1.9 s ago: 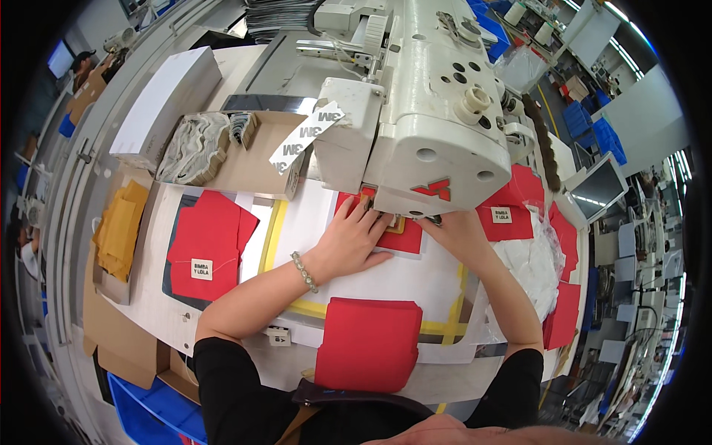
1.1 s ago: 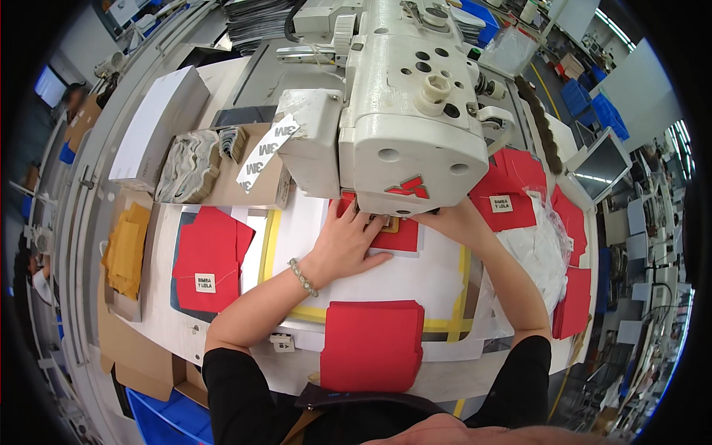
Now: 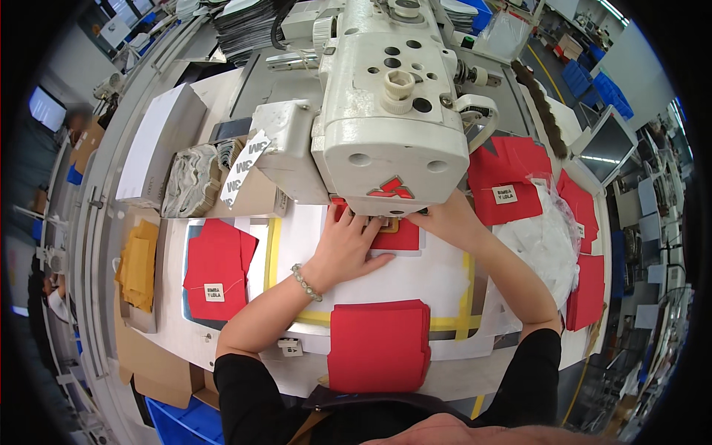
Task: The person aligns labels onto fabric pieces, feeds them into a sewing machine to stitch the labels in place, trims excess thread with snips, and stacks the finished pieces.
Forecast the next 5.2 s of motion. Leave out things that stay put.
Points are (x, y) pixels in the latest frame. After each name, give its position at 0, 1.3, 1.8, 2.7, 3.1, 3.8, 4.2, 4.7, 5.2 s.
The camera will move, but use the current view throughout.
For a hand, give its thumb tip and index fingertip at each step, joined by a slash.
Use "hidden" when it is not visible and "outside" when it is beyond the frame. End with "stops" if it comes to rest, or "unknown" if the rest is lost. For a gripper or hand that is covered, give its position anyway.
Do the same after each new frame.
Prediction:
green-handled thread snips: (421, 211) (422, 213) (419, 214) (415, 225) (415, 226) (418, 227) (416, 223) (445, 224) hidden
left hand: (390, 256)/(380, 214) (387, 257)/(372, 219) (392, 260)/(379, 218) (390, 256)/(380, 215) (390, 257)/(382, 217) (387, 256)/(387, 223) (386, 254)/(387, 222) (386, 255)/(389, 223) (373, 256)/(384, 226)
right hand: (406, 210)/(408, 199) (410, 214)/(409, 205) (405, 212)/(411, 204) (409, 230)/(412, 222) (408, 233)/(411, 223) (412, 233)/(413, 223) (410, 229)/(412, 218) (439, 233)/(443, 216) (423, 244)/(419, 239)

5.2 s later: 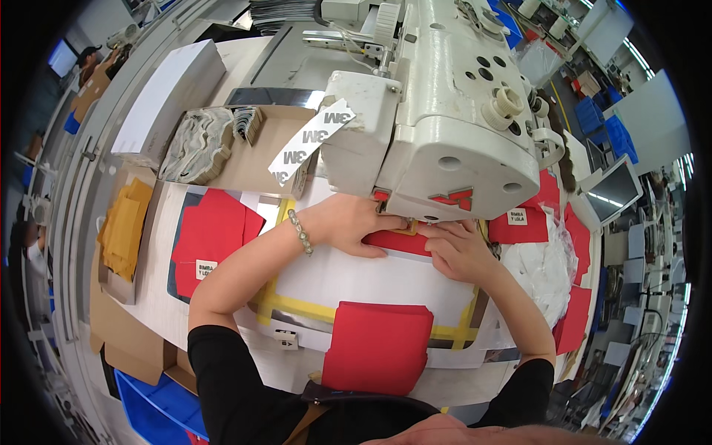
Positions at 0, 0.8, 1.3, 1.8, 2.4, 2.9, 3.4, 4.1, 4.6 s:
left hand: (383, 255)/(397, 227) (377, 250)/(405, 229) (372, 231)/(378, 223) (370, 234)/(388, 223) (385, 241)/(387, 221) (376, 232)/(384, 220) (376, 232)/(394, 222) (375, 234)/(389, 225) (370, 223)/(380, 213)
right hand: (433, 251)/(431, 245) (431, 241)/(422, 233) (422, 245)/(416, 239) (421, 243)/(416, 238) (422, 243)/(415, 237) (420, 242)/(415, 238) (420, 241)/(416, 235) (418, 245)/(413, 238) (426, 250)/(421, 245)

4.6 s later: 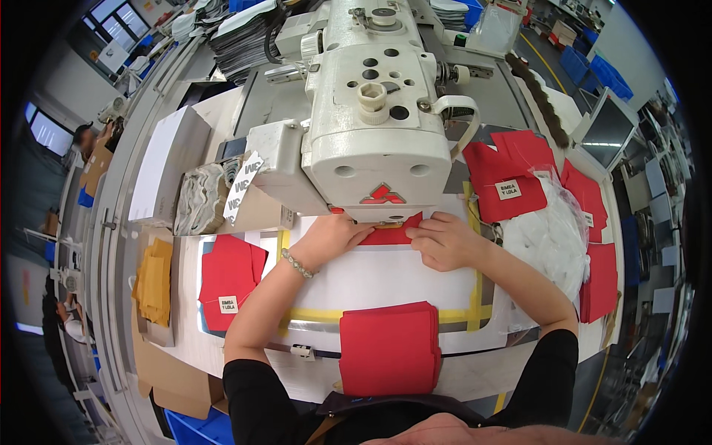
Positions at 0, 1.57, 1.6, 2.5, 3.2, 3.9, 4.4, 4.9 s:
red fabric piece with label: (385, 231) (399, 225) (399, 225) (395, 254) (395, 254) (327, 265) (319, 273) (316, 269)
green-handled thread snips: hidden (467, 271) (467, 271) (467, 271) (491, 256) (400, 247) (382, 247) (445, 243)
left hand: (367, 234)/(373, 222) (367, 256)/(370, 241) (369, 256)/(371, 241) (356, 295)/(369, 284) (354, 296)/(372, 284) (316, 328)/(322, 319) (307, 332)/(312, 324) (297, 326)/(302, 316)
right hand: (424, 247)/(415, 243) (446, 244)/(443, 242) (444, 242)/(443, 241) (447, 290)/(440, 280) (499, 253)/(499, 248) (418, 254)/(396, 234) (402, 253)/(387, 238) (463, 249)/(456, 227)

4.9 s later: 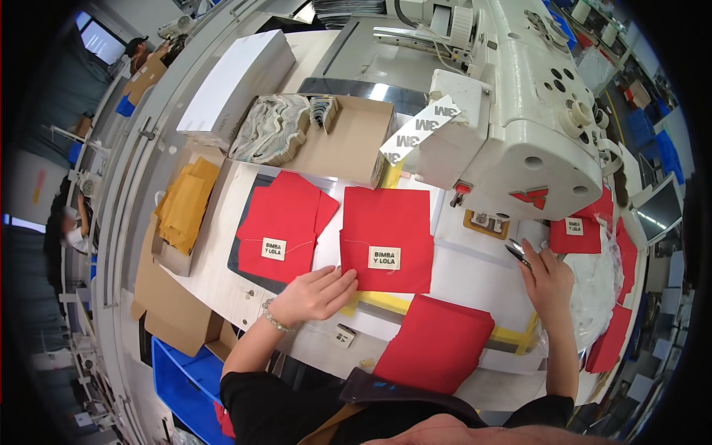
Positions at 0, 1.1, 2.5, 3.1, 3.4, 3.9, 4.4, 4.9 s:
red fabric piece with label: (386, 239) (299, 231) stops
green-handled thread snips: (521, 255) (562, 276) stops
small translucent white backing piece: hidden (533, 302) (542, 301) (538, 296) (526, 274) (497, 253) (499, 245) (499, 242)
left hand: (341, 292)/(351, 283) (436, 280)/(455, 275) (501, 296)/(502, 292) (494, 285)/(496, 284) (483, 269)/(488, 268) (454, 264)/(469, 250) (450, 284)/(475, 247) (453, 280)/(475, 245)
right hand: (523, 265)/(526, 242) (521, 304)/(526, 300) (530, 305)/(534, 304) (531, 304)/(535, 303) (530, 294)/(535, 281) (481, 289)/(484, 262) (475, 295)/(485, 276) (476, 288)/(489, 268)

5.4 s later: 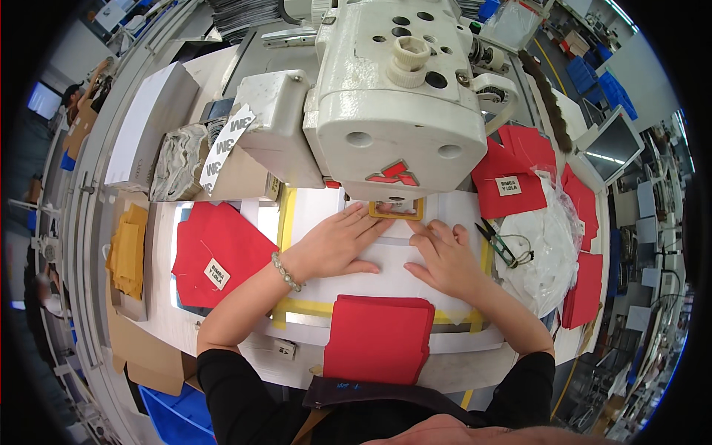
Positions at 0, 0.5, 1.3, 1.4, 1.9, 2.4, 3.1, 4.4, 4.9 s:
plain red fabric piece: (378, 338) (378, 338) (378, 338) (378, 338) (378, 338) (377, 340) (455, 257) (429, 217) (392, 208)
left hand: (378, 272)/(389, 217) (382, 275)/(386, 216) (396, 263)/(383, 201) (397, 264)/(384, 198) (371, 288)/(372, 249) (379, 320)/(383, 311) (449, 286)/(458, 247) (378, 251)/(383, 246) (349, 235)/(352, 222)
right hand: (409, 266)/(416, 244) (408, 263)/(416, 240) (409, 261)/(415, 238) (409, 261)/(415, 238) (422, 267)/(428, 244) (442, 311)/(443, 299) (474, 273)/(481, 236) (453, 226)/(470, 175) (431, 242)/(426, 228)

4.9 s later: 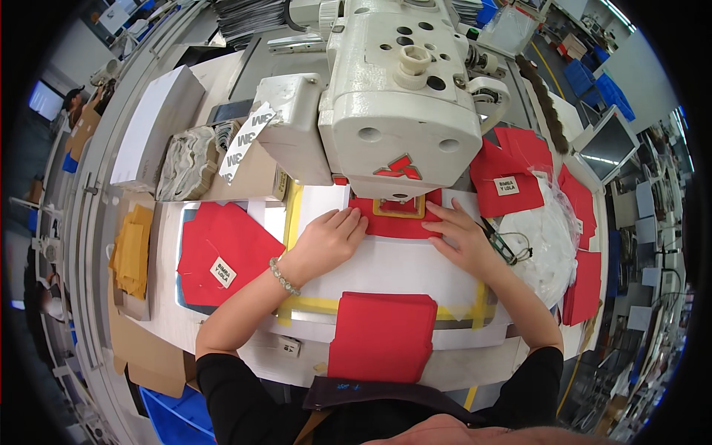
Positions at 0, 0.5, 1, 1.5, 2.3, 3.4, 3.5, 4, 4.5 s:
left hand: (353, 234)/(357, 222) (353, 246)/(351, 227) (353, 245)/(351, 227) (352, 247)/(349, 236) (346, 242)/(341, 240) (346, 242)/(355, 223) (347, 240)/(355, 222) (298, 292)/(301, 280) (293, 340)/(292, 336)
right hand: (433, 241)/(428, 227) (434, 244)/(429, 228) (434, 247)/(429, 228) (443, 241)/(434, 228) (443, 232)/(441, 218) (438, 244)/(436, 225) (440, 245)/(438, 226) (446, 243)/(439, 221) (437, 263)/(431, 245)

